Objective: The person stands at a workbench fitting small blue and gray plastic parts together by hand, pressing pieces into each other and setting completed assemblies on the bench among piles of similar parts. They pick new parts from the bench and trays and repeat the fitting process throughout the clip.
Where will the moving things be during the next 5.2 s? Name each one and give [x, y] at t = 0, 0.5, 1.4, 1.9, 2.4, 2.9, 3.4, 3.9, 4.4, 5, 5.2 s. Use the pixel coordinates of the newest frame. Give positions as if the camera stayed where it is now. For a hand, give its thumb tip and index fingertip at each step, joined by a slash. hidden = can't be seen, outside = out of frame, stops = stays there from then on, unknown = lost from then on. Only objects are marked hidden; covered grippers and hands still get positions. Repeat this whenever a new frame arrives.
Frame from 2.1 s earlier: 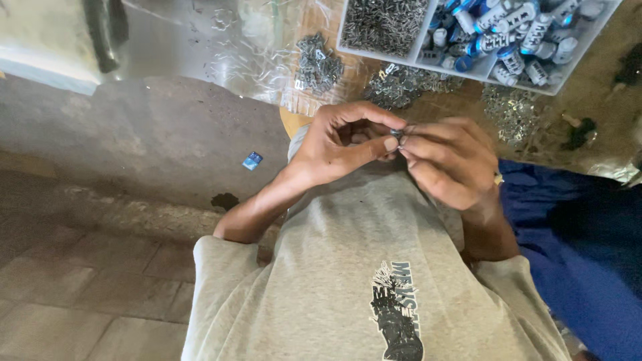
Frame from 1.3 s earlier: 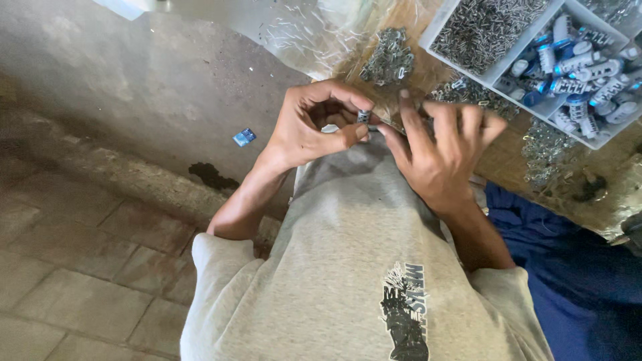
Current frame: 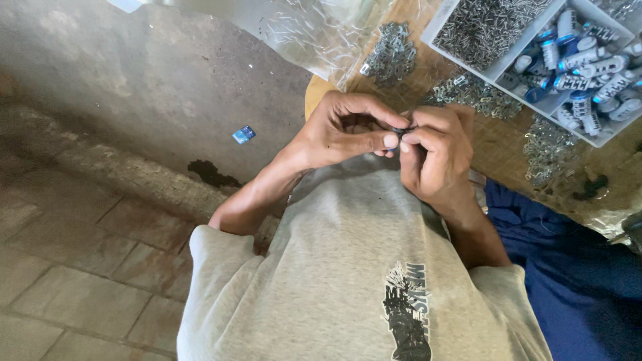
gray and blue lock cylinder: [397, 138] [373, 118] [392, 132] [391, 128] [373, 116] [392, 128] [415, 142] [451, 214] [470, 177] [470, 163] [473, 167]
black-headed key: [596, 185] [596, 185] [596, 185] [596, 185] [596, 185] [596, 185] [596, 185] [596, 185] [619, 204] [472, 172] [485, 175]
left hand: [392, 141]/[402, 126] [369, 114]/[376, 101] [386, 130]/[397, 113] [381, 131]/[388, 116] [370, 114]/[375, 98] [385, 125]/[396, 108] [405, 146]/[415, 129] [442, 213]/[458, 202] [461, 179]/[480, 163] [464, 164]/[478, 149] [467, 166]/[479, 153]
right hand: [398, 135]/[411, 134] [390, 126]/[404, 110] [407, 127]/[417, 128] [400, 121]/[405, 114] [387, 122]/[397, 104] [410, 127]/[419, 131] [423, 143]/[436, 146] [459, 214]/[485, 212] [606, 200]/[617, 207] [468, 168]/[480, 168] [452, 181]/[496, 171]

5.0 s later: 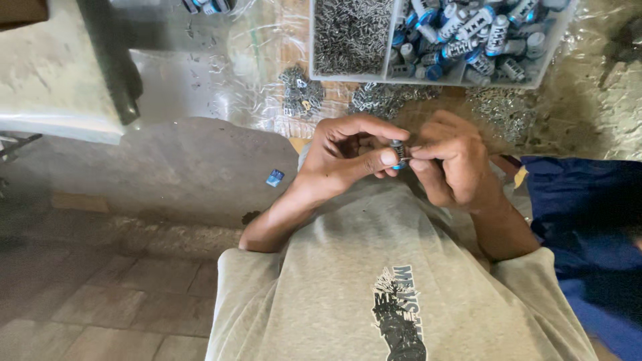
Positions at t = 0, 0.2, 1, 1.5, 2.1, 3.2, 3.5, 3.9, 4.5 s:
gray and blue lock cylinder: [398, 154] [398, 158] [396, 148] [427, 190] hidden hidden hidden hidden hidden
gray and blue lock cylinder: hidden hidden hidden hidden hidden [510, 4] [404, 16] [269, 32] [341, 52]
black-headed key: [411, 158] [409, 162] [407, 148] [511, 119] [617, 89] hidden hidden [564, 100] [564, 100]
left hand: [392, 157]/[401, 138] [393, 159]/[401, 142] [388, 160]/[385, 139] [376, 166]/[358, 141] [399, 84]/[400, 69] [461, 80]/[474, 57] [444, 86]/[460, 48] [283, 44]/[269, 27] [331, 59]/[327, 37]
right hand: [407, 157]/[413, 153] [384, 177]/[415, 156] [417, 144]/[428, 134] [539, 216]/[449, 191] [604, 104]/[628, 91] [580, 30]/[592, 8] [544, 19]/outside [382, 50]/[392, 34] [376, 43]/[385, 37]

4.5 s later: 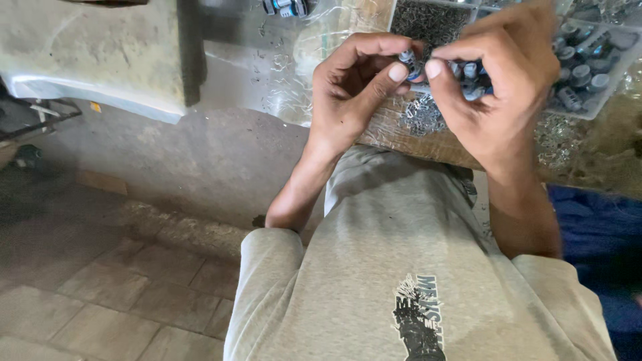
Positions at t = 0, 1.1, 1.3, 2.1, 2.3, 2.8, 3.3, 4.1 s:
right hand: [445, 61]/[453, 57] [448, 62]/[457, 66] [440, 60]/[456, 47] [430, 57]/[440, 57] [435, 59]/[436, 61] [418, 60]/[439, 66] [424, 55]/[438, 66] [448, 40]/[454, 53]

